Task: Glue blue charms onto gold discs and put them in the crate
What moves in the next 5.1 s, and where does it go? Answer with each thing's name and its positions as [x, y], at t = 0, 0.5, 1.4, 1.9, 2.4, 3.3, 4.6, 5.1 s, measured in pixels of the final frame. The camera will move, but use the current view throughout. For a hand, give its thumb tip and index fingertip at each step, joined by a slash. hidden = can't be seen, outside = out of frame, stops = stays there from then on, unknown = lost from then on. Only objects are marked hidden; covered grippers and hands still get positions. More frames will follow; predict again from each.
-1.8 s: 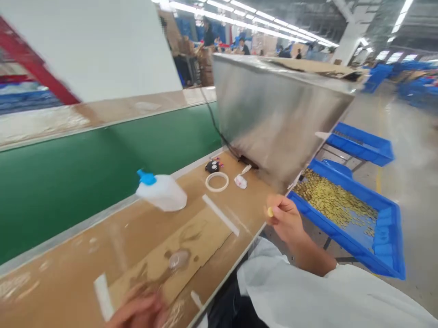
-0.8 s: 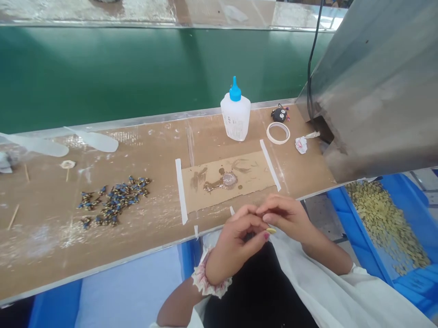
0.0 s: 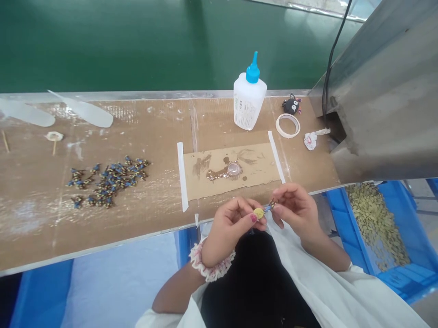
gold disc: [258, 214] [256, 210] [255, 206] [239, 200] [229, 195] [213, 185] stops
blue and gold charm: [270, 207] [264, 209] [262, 205] [250, 192] [235, 184] [235, 166] stops
left hand: [258, 214]/[252, 221] [258, 210]/[252, 219] [258, 212]/[264, 202] [242, 202]/[247, 197] [231, 198]/[236, 190] [213, 185]/[221, 183] stops
right hand: [273, 209]/[274, 199] [269, 212]/[264, 207] [266, 208]/[261, 204] [255, 193]/[255, 191] [237, 186]/[237, 184] [239, 165]/[241, 167] stops

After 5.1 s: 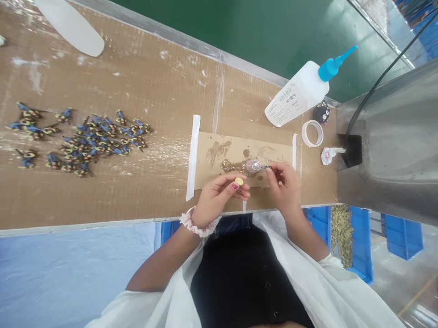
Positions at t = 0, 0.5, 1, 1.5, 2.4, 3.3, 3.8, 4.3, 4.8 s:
gold disc: [239, 181] [245, 187] [251, 192] [272, 214] [279, 222] [276, 222] [278, 223] [282, 237] [281, 240]
blue and gold charm: [263, 167] [268, 168] [279, 173] [288, 213] [289, 221] [287, 223] [282, 233] [285, 249] [284, 252]
left hand: [242, 184]/[245, 181] [248, 188]/[251, 189] [255, 193]/[256, 193] [275, 219]/[279, 214] [283, 227]/[287, 219] [278, 225]/[284, 214] [276, 227]/[286, 226] [277, 238]/[292, 238] [275, 242]/[293, 237]
right hand: [269, 170]/[268, 171] [272, 171]/[271, 172] [283, 173]/[282, 176] [297, 212]/[298, 214] [292, 222]/[298, 224] [291, 226]/[295, 229] [286, 239]/[286, 252] [295, 253]/[293, 280] [293, 256]/[291, 282]

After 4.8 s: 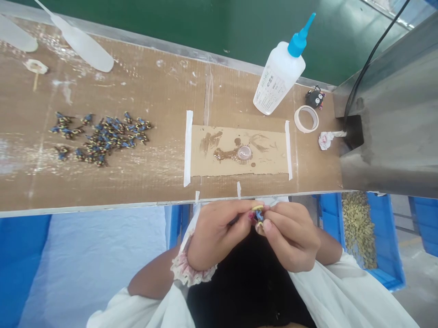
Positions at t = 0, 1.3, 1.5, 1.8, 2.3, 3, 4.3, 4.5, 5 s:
gold disc: [257, 209] [264, 208] [262, 200] [264, 190] [267, 189] [267, 187] [264, 197] stops
blue and gold charm: [259, 219] [265, 219] [263, 210] [264, 197] [271, 185] [269, 181] [264, 190] stops
left hand: [253, 212]/[270, 207] [262, 211]/[277, 210] [260, 203]/[272, 201] [267, 191]/[272, 193] [272, 192]/[268, 200] [267, 186]/[263, 200] [267, 189]/[256, 204] [266, 186]/[254, 202] [269, 185]/[255, 202]
right hand: [267, 222]/[263, 244] [273, 211]/[269, 213] [268, 204]/[265, 202] [270, 196]/[266, 193] [270, 188]/[273, 191] [273, 187]/[270, 180] [266, 189]/[263, 189] [267, 187]/[263, 188] [266, 187]/[261, 191]

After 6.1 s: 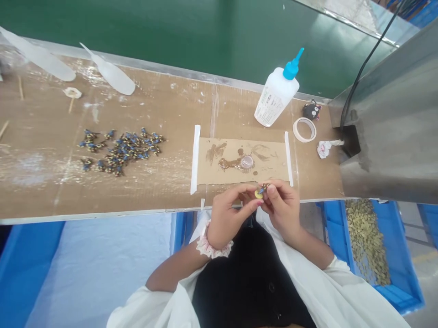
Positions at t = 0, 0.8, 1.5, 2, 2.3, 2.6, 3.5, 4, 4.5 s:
blue and gold charm: [263, 190] [88, 239] [129, 223] [132, 223] [130, 221] hidden hidden hidden hidden
left hand: [259, 200]/[257, 191] [88, 240]/[83, 244] [130, 224]/[129, 222] [125, 225]/[125, 229] [125, 222]/[124, 225] [117, 209]/[118, 212] [114, 207]/[118, 207] stops
right hand: [269, 186]/[261, 187] [214, 200]/[215, 199] [212, 201]/[215, 201] [210, 198]/[212, 199] [210, 197]/[212, 198] [206, 195]/[210, 194] [207, 193]/[210, 193] stops

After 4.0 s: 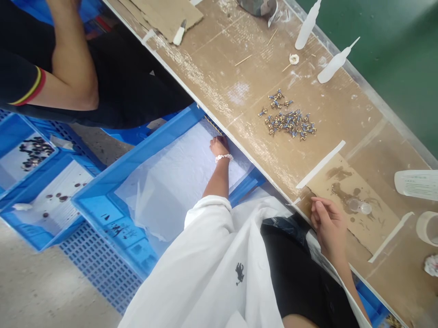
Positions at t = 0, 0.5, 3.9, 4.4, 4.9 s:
thin wooden toothpick: [312, 191] [312, 192] hidden hidden outside

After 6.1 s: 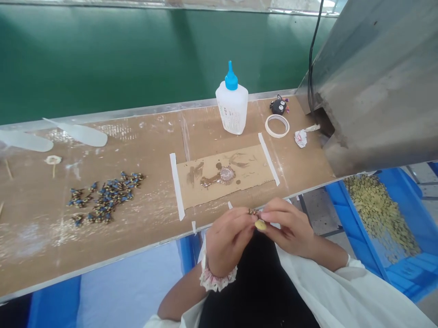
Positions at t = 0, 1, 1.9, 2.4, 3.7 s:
gold disc: [261, 225] [251, 223] [195, 189] stops
blue and gold charm: [253, 212] [255, 211] [227, 172] stops
left hand: [250, 223]/[258, 220] [251, 231]/[253, 218] [193, 191]/[199, 187] [193, 189]/[201, 187] [193, 189]/[202, 189]
right hand: [265, 226]/[261, 224] [257, 210]/[254, 210] [231, 173]/[229, 173] stops

